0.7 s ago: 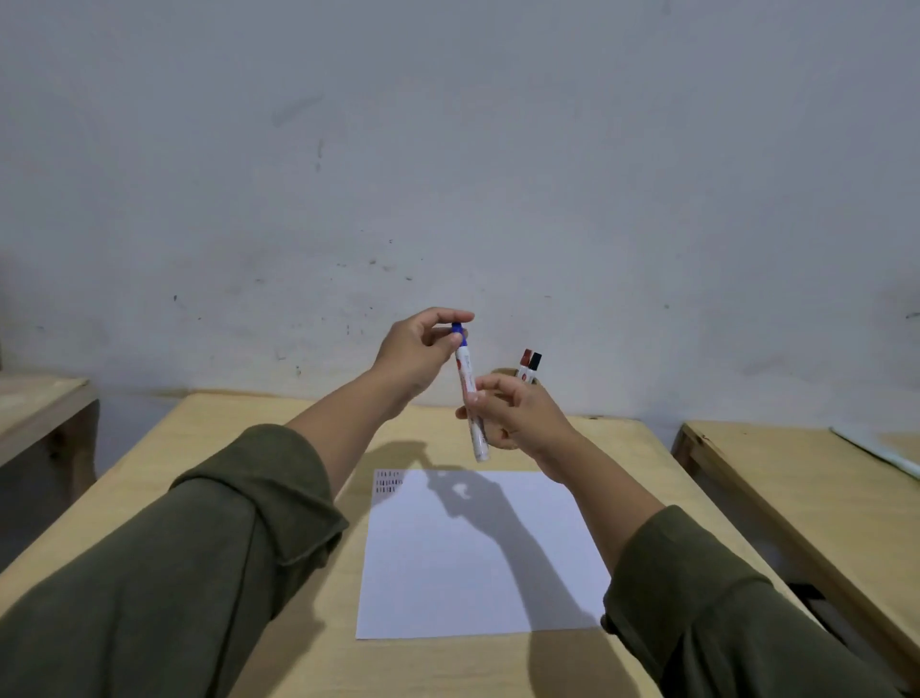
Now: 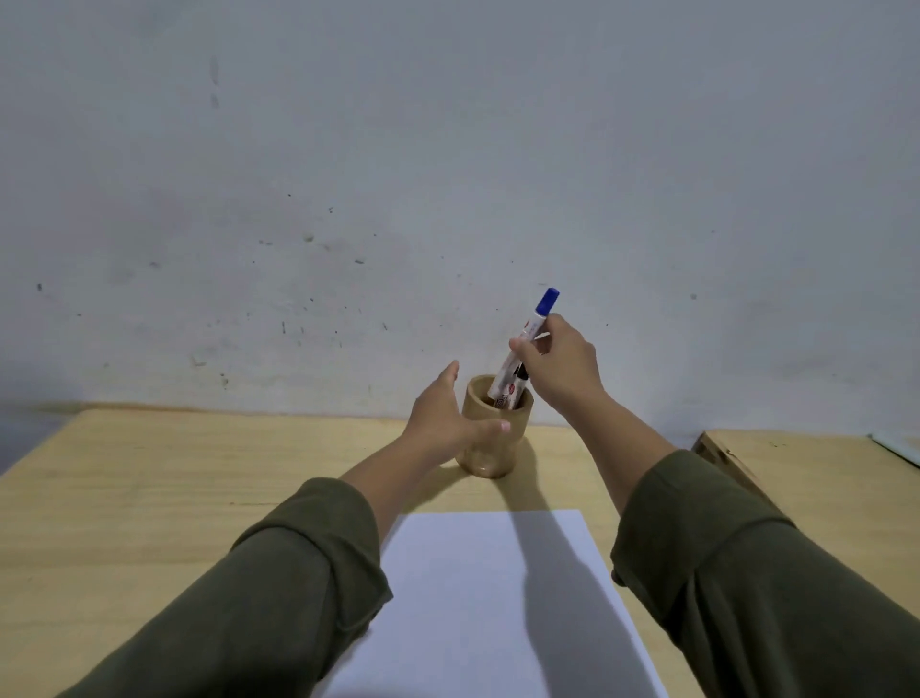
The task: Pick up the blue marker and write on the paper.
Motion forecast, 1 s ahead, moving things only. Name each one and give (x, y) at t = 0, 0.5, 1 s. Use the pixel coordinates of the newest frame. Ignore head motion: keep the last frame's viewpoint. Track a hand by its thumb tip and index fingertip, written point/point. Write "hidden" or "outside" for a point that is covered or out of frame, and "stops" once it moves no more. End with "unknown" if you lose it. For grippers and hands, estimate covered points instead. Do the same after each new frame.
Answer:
white marker with blue cap: (523, 345) (495, 369) (491, 387)
left hand: (510, 424)/(455, 361) (514, 420)/(488, 377) (516, 420)/(489, 377)
right hand: (515, 335)/(524, 333) (481, 356)/(502, 359) (480, 367)/(504, 360)

